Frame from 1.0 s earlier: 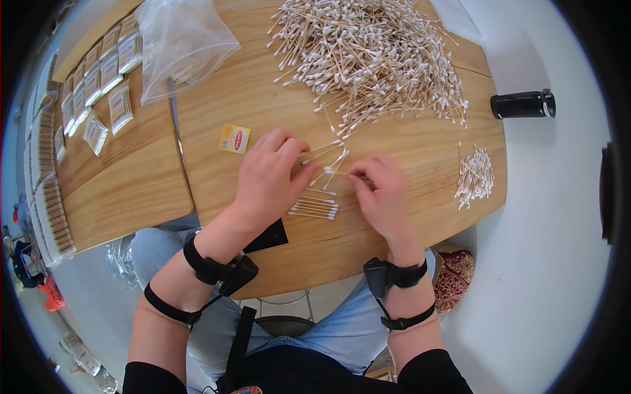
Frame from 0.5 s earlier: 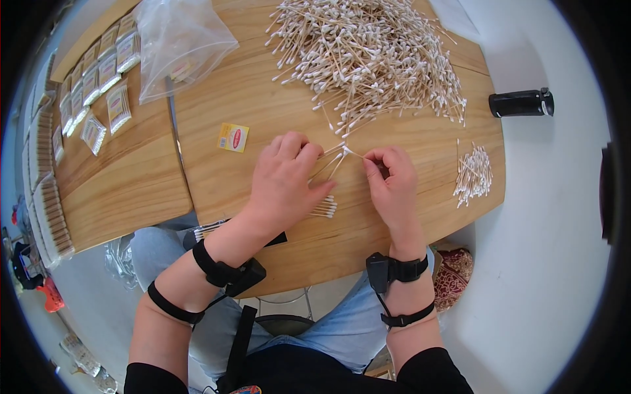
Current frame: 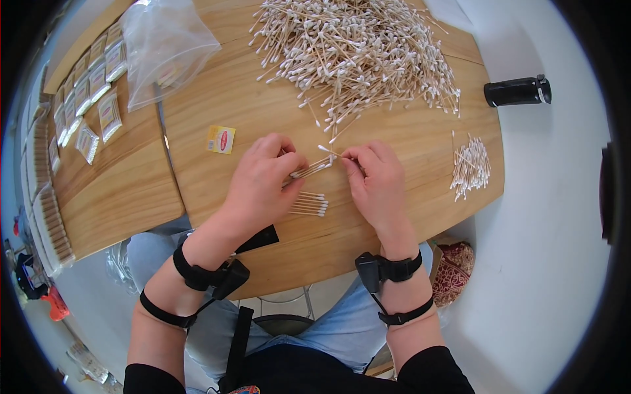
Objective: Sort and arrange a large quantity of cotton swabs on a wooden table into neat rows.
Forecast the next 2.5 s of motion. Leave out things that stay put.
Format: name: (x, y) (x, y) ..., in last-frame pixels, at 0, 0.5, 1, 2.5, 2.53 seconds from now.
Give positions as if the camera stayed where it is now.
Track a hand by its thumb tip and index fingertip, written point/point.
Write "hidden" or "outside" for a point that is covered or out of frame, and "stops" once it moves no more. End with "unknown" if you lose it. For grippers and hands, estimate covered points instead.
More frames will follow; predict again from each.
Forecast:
small bunch of cotton swabs: (310, 170) (313, 177) (314, 181) (319, 186) (319, 186)
pair of wooden cotton swabs: (340, 157) (346, 156) (330, 160) (317, 177) (317, 177)
left hand: (297, 179)/(301, 166) (298, 179)/(297, 172) (298, 175)/(298, 167) (285, 164)/(305, 138) (287, 163)/(304, 137)
right hand: (350, 160)/(353, 156) (354, 161)/(358, 158) (342, 165)/(344, 160) (356, 140)/(362, 133) (356, 141)/(362, 135)

